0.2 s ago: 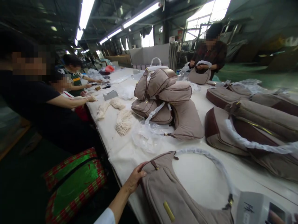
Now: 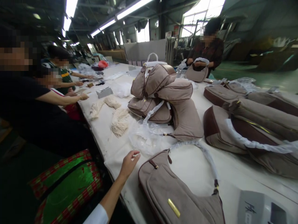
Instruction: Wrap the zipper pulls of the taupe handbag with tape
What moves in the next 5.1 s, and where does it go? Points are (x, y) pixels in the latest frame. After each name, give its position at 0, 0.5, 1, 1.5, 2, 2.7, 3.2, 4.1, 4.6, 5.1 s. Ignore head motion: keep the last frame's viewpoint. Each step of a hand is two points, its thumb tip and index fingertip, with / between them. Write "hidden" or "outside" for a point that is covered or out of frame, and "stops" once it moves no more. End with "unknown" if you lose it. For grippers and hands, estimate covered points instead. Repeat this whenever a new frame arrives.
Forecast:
small white wrapping paper: hidden (147, 139) (144, 139) (177, 166) (159, 199) (154, 212) (156, 205) (158, 182) (158, 183) (161, 174)
left hand: (140, 154)/(141, 153) (148, 142)/(146, 144) (144, 141)/(143, 144) (148, 156)/(151, 154) (157, 176)/(153, 179) (168, 186)/(160, 185) (168, 184)/(160, 183) (161, 178)/(158, 182) (164, 179)/(162, 178) (164, 167)/(161, 164)

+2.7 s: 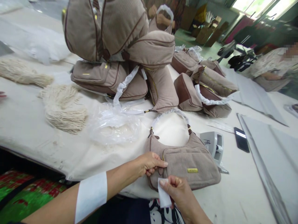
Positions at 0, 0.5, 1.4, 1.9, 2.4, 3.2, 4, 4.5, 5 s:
small white wrapping paper: (164, 193) (164, 185) (157, 163) (157, 164) (157, 154) (157, 154) (155, 157) (156, 162) (155, 164)
left hand: (172, 164)/(160, 165) (169, 161)/(159, 162) (159, 158)/(157, 162) (163, 157)/(158, 157) (160, 147)/(154, 144) (159, 155)/(158, 157) (158, 158)/(156, 159) (160, 164)/(157, 164) (159, 164)/(156, 165)
right hand: (161, 179)/(165, 191) (161, 172)/(166, 185) (161, 159)/(159, 169) (167, 154)/(164, 155) (161, 156)/(161, 153) (163, 155)/(162, 157) (161, 161)/(165, 162) (163, 165)/(162, 165) (160, 162)/(161, 166)

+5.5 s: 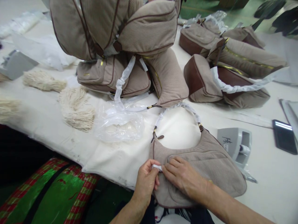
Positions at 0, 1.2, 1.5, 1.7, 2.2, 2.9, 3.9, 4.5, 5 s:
small white wrapping paper: (157, 167) hidden hidden hidden (161, 174) (160, 173) (158, 175) (161, 172) (157, 176)
piece of clear tape: hidden hidden (249, 171) (258, 177) (258, 191) (162, 173) (159, 174) hidden hidden
right hand: (166, 176)/(165, 172) (273, 164)/(263, 162) (257, 171)/(249, 173) (265, 178)/(260, 181) (264, 192)/(259, 194) (165, 173)/(163, 176) (163, 175)/(161, 177) (165, 180)/(159, 158) (160, 176)/(160, 175)

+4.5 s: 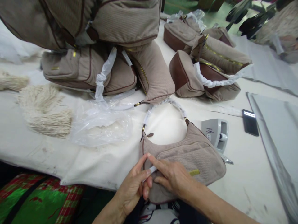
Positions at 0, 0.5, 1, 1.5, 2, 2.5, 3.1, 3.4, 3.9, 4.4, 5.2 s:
taupe handbag with wrapped strap: (184, 162) (184, 162) (184, 166) (180, 177) (180, 172) (179, 166) (190, 170) stops
small white wrapping paper: (152, 170) (148, 174) (149, 174) (141, 171) (140, 164) (145, 163) (139, 170) (140, 167) (142, 162) (141, 161) (143, 162)
left hand: (150, 168)/(146, 156) (149, 168)/(145, 158) (152, 173)/(149, 178) (145, 171)/(143, 174) (137, 140)/(136, 139) (143, 162)/(150, 158) (147, 166)/(142, 166) (147, 161)/(144, 170) (149, 164)/(145, 160) (146, 164)/(145, 160) (149, 164)/(146, 167)
right hand: (156, 177)/(149, 156) (151, 174)/(151, 173) (175, 151)/(174, 145) (170, 157)/(177, 159) (154, 137)/(151, 133) (163, 145)/(160, 144) (150, 166)/(149, 165) (148, 166)/(149, 166) (149, 166)/(150, 164) (151, 162)/(150, 165) (148, 163)/(149, 164)

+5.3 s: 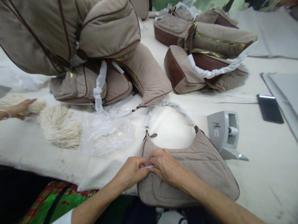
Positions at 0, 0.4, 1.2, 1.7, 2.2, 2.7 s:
small white wrapping paper: (146, 167) (145, 172) (144, 177) (144, 175) (137, 177) (141, 178)
left hand: (149, 170)/(146, 174) (149, 170)/(146, 174) (154, 171)/(152, 177) (151, 171)/(149, 174) (143, 172)/(143, 176) (148, 174)/(145, 178)
right hand: (153, 169)/(152, 169) (154, 171)/(151, 168) (154, 172)/(154, 177) (157, 172)/(151, 166) (148, 172)/(146, 175) (147, 176)/(147, 176)

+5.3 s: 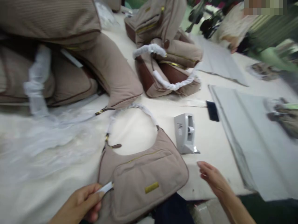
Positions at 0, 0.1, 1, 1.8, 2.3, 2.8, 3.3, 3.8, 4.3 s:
small white wrapping paper: (106, 189) (107, 187) (95, 198) (96, 200) (97, 197) (98, 197) (96, 195) (99, 191) (101, 192)
piece of clear tape: (197, 163) (202, 157) (100, 191) (106, 191) (104, 197) (107, 196) hidden hidden hidden
left hand: (109, 193)/(100, 205) (108, 189)/(101, 199) (100, 199)/(100, 203) (96, 201)/(99, 208) (98, 198)/(101, 203) (100, 196)/(102, 202) (94, 196)/(96, 204) (95, 194)/(101, 185) (95, 194)/(102, 195)
right hand: (196, 161)/(198, 164) (198, 160)/(200, 160) (101, 190)/(107, 191) (105, 189)/(108, 202) (100, 202)/(105, 211) (103, 201)/(108, 209) (108, 200)/(112, 199) (112, 195)/(108, 196) (110, 196)/(109, 200)

